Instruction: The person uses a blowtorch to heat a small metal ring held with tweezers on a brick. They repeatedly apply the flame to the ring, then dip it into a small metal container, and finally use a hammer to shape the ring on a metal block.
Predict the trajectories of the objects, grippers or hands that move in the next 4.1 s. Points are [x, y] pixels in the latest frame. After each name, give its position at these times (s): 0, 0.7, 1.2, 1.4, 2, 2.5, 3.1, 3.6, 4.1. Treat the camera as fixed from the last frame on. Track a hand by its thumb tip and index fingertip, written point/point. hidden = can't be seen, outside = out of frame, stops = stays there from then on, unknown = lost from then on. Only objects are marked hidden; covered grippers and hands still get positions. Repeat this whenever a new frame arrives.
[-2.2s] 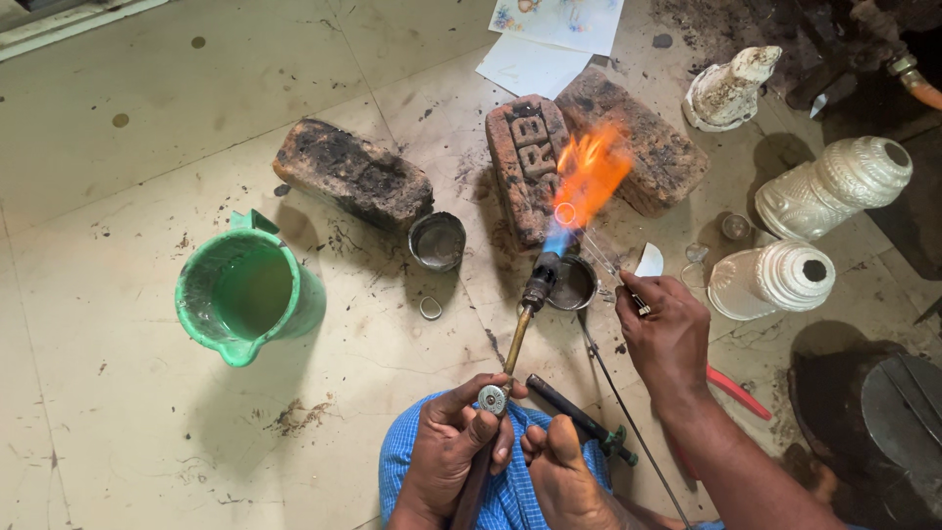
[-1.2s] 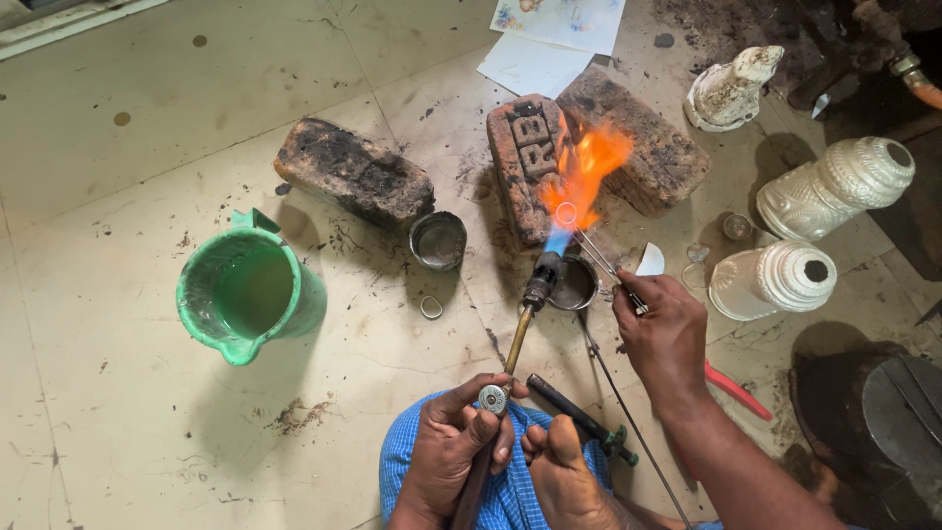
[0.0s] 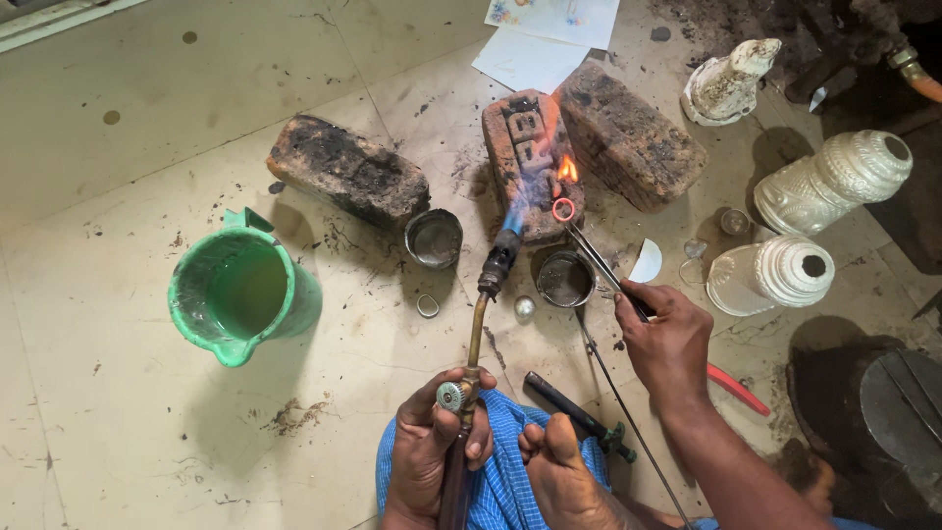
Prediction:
brass gas blowtorch: [465, 390] [494, 392] [494, 392] [494, 392] [493, 393] [492, 393] [486, 405] [442, 473] [349, 323]
metal tweezers: [603, 266] [604, 270] [603, 270] [604, 270] [603, 271] [601, 271] [673, 377] [710, 412] [691, 396]
left hand: [442, 414]/[463, 373] [481, 412]/[501, 375] [483, 413]/[500, 374] [483, 414]/[500, 375] [482, 414]/[499, 375] [478, 413]/[497, 374] [482, 438]/[484, 378] outside/[456, 510] [343, 332]/[348, 305]
right hand: [620, 298]/[626, 280] [616, 294]/[619, 275] [612, 295]/[616, 278] [613, 295]/[616, 275] [612, 296]/[615, 276] [611, 295]/[614, 276] [687, 414]/[697, 396] [732, 454]/[736, 437] [714, 439]/[719, 424]

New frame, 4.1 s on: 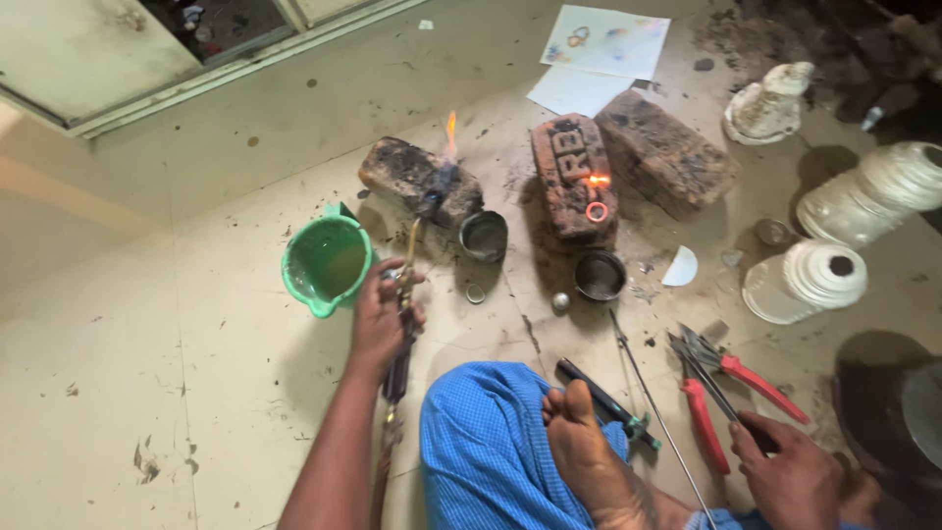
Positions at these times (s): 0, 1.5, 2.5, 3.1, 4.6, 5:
brass gas blowtorch: [403, 287] [409, 267] [418, 270] stops
metal tweezers: [712, 386] [707, 350] [714, 323] [681, 229] [661, 230] [636, 223]
small metal ring: [596, 212] [596, 212] [596, 212] [596, 212] [611, 203] [585, 193]
left hand: [395, 280]/[402, 262] [402, 319]/[361, 294] [512, 363]/[488, 339] [515, 364]/[491, 341] [508, 360]/[485, 337] [508, 357]/[484, 334]
right hand: [732, 427]/[741, 416] [733, 391]/[742, 378] [747, 354]/[754, 337] [712, 254]/[716, 239] [689, 237]/[683, 234] [671, 232]/[661, 230]

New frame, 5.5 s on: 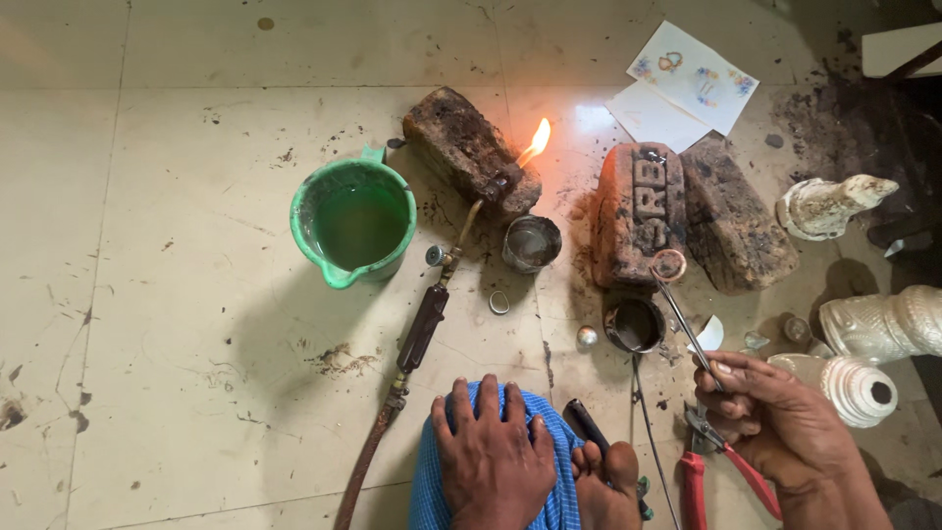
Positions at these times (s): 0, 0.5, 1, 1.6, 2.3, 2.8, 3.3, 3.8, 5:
metal tweezers: [687, 331] [705, 339] [723, 371] [724, 369] [688, 291] [685, 289] [697, 289] [694, 277] [702, 314]
small metal ring: [668, 265] [699, 282] [720, 323] [715, 315] [644, 259] [636, 259] [647, 256] [656, 247] [642, 262]
right hand: [733, 373]/[711, 358] [746, 389]/[722, 375] [762, 414]/[741, 393] [762, 411]/[747, 392] [712, 320]/[715, 302] [708, 317]/[711, 301] [718, 314]/[720, 301] [712, 311]/[714, 300] [715, 347]/[723, 332]

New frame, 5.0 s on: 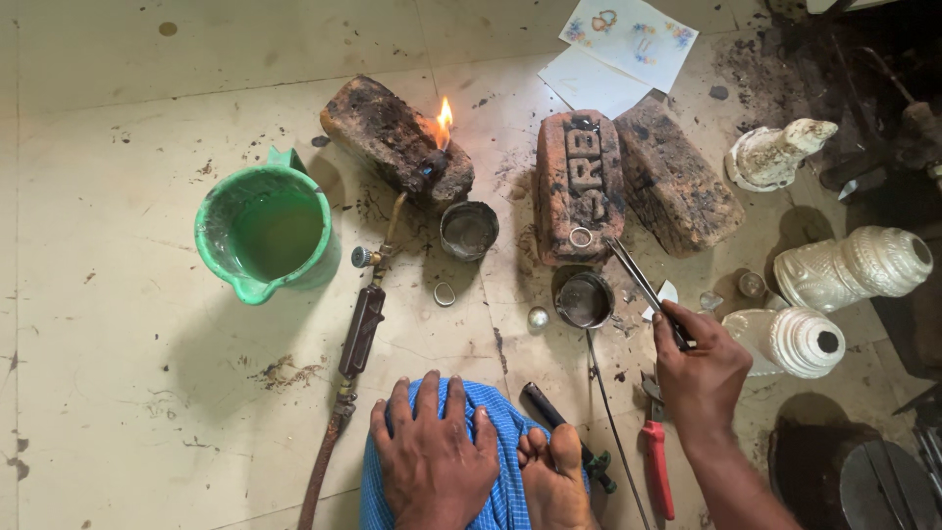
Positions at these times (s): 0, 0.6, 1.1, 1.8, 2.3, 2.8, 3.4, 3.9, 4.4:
metal tweezers: [643, 284] [633, 263] [604, 286] [636, 288] [631, 274] [635, 254] [634, 255] [637, 254] [633, 248]
right hand: [657, 317]/[664, 300] [655, 288]/[656, 276] [610, 313]/[610, 307] [653, 324]/[654, 303] [662, 299]/[654, 283] [683, 266]/[656, 259] [684, 279]/[669, 266] [687, 275]/[671, 261] [677, 269]/[669, 255]

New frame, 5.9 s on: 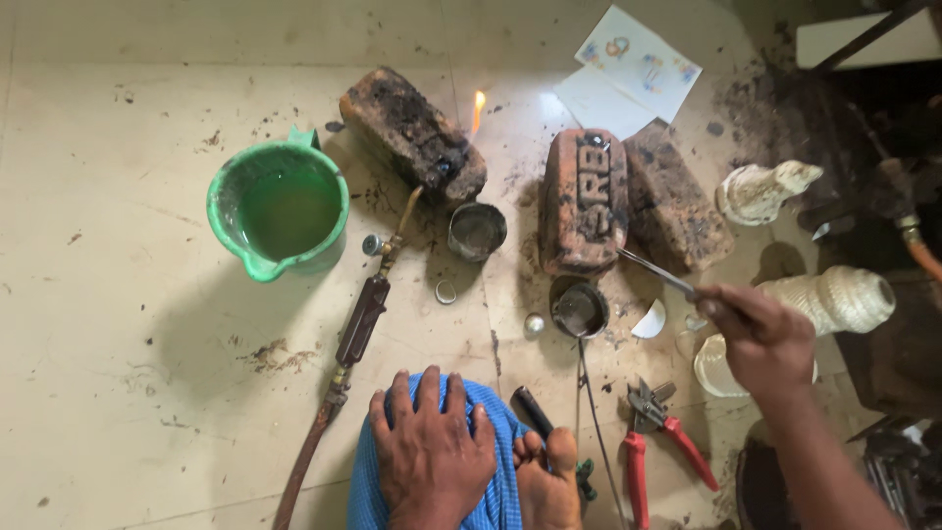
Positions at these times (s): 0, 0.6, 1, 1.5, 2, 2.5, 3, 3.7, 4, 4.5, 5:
brass gas blowtorch: [386, 264] [386, 264] [386, 264] [386, 264] [386, 264] [397, 261] [440, 313] [523, 367] [522, 367] [530, 358] [527, 361]
metal tweezers: [664, 274] [743, 332] [702, 350] [626, 307] [635, 272] [650, 431] [729, 502] stops
small metal ring: [620, 238] [686, 273] [653, 278] [581, 266] [589, 246] stops
left hand: [480, 413]/[453, 371] [483, 419]/[456, 376] [484, 413]/[458, 376] [478, 424]/[448, 381] [478, 417]/[450, 374] [411, 318]/[355, 274] [436, 354]/[416, 339] [482, 415]/[480, 413] [488, 421]/[481, 413] stops
right hand: [705, 304]/[702, 290] [747, 348]/[755, 328] [752, 330]/[756, 321] [695, 300]/[674, 283] [689, 281]/[667, 265] [655, 454]/[660, 433] [627, 432]/[639, 388] [513, 359]/[522, 349] [509, 356]/[518, 346] [485, 360]/[512, 356] [502, 370]/[517, 373]

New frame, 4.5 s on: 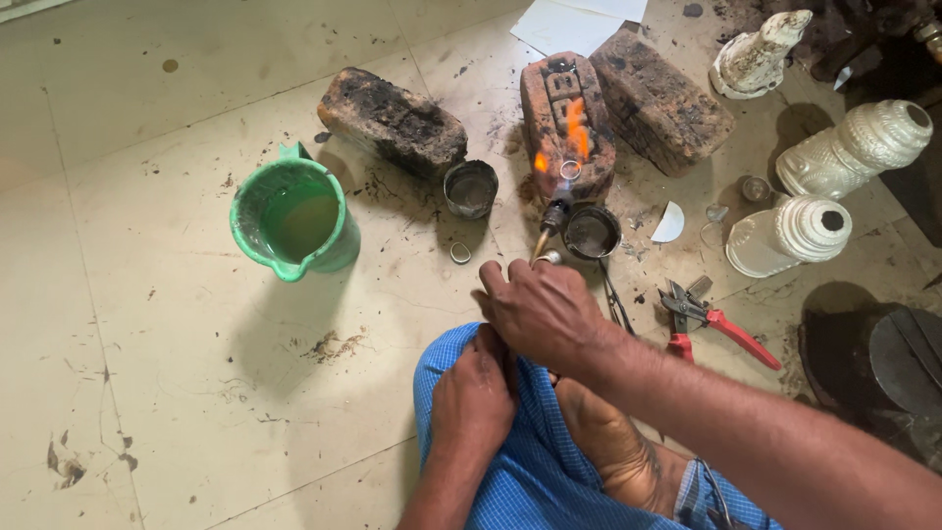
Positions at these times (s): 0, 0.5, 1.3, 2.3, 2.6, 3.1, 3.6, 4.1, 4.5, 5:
brass gas blowtorch: [523, 284] [519, 288] [513, 301] [513, 300] [511, 303] [512, 302] [511, 299] stops
long thin metal rod: [614, 294] [614, 294] [614, 294] [614, 294] [614, 294] [614, 294] [668, 253] [725, 209] [698, 199] [704, 197]
right hand: [482, 299]/[509, 288] [498, 302]/[515, 302] [657, 348]/[669, 327] [495, 327]/[490, 282] [593, 314]/[602, 268] [664, 398]/[671, 378] [626, 345]/[594, 356] [720, 256]/[711, 249] [716, 216]/[703, 203] [729, 211]/[716, 202]

